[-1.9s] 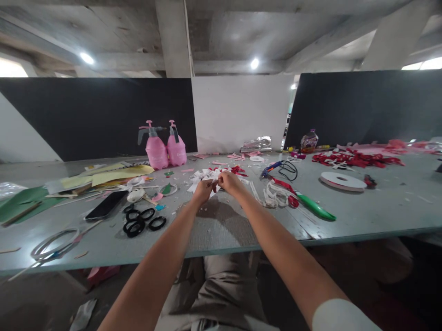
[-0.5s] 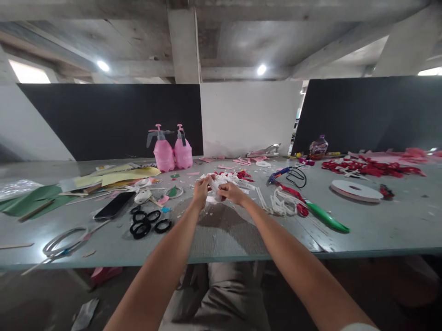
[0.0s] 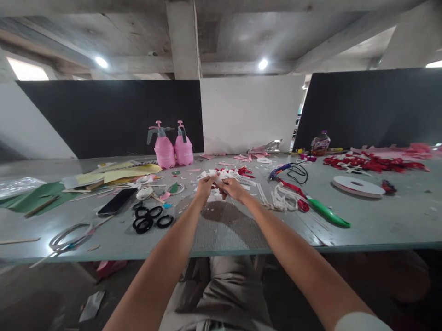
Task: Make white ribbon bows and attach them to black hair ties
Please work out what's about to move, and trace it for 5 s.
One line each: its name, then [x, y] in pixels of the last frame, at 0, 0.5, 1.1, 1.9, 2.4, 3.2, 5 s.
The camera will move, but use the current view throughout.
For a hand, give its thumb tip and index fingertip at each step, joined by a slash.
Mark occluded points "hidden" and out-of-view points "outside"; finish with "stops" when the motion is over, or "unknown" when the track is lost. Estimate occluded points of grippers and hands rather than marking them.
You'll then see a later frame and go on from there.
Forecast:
left hand: [217, 175]/[219, 175] [218, 176]/[218, 175] [219, 178]/[219, 177] [219, 179]/[219, 178] [220, 180]/[219, 177] [219, 177]/[216, 184] [220, 179]/[221, 178]
right hand: [217, 183]/[219, 190] [218, 181]/[218, 188] [220, 180]/[219, 181] [220, 180]/[221, 181] [221, 179]/[223, 183] [220, 181]/[222, 186] unknown

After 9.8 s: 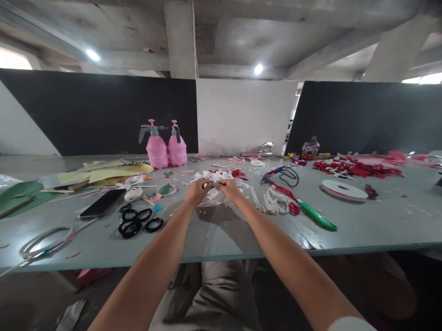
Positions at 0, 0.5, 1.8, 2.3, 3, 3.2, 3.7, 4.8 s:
left hand: [211, 184]/[214, 181] [212, 185]/[214, 184] [215, 181]/[213, 186] [212, 183]/[213, 184] [213, 189]/[213, 192] [212, 185]/[214, 189] [216, 185]/[216, 186] [211, 182]/[211, 181]
right hand: [215, 184]/[214, 188] [214, 186]/[214, 190] [214, 184]/[213, 183] [215, 181]/[216, 187] [213, 184]/[219, 191] [216, 182]/[220, 189] [223, 180]/[224, 171] [216, 183]/[218, 187]

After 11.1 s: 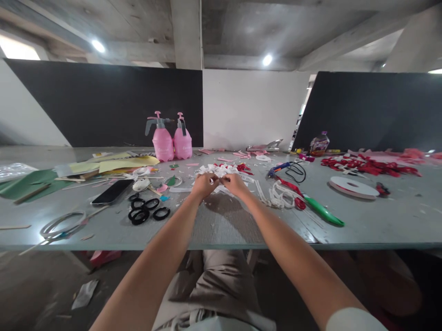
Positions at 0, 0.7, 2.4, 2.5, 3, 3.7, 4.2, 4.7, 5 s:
right hand: [221, 181]/[220, 185] [225, 174]/[225, 177] [246, 163]/[245, 161] [238, 165]/[236, 163] [221, 176]/[218, 174] [223, 181]/[222, 184] [222, 183]/[221, 186] stops

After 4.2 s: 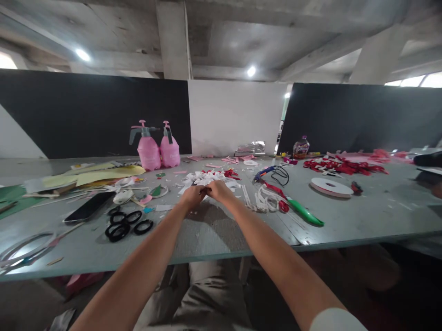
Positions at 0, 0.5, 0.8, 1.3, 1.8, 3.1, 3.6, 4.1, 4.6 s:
left hand: [205, 192]/[207, 195] [205, 192]/[206, 195] [204, 192]/[205, 195] [203, 192]/[205, 197] [203, 193]/[206, 196] [202, 191]/[204, 196] [201, 183]/[203, 186] stops
right hand: [208, 191]/[207, 195] [208, 191]/[210, 196] [208, 191]/[209, 196] [207, 193]/[206, 195] [206, 194]/[207, 194] [206, 191]/[207, 195] [204, 181]/[205, 189] stops

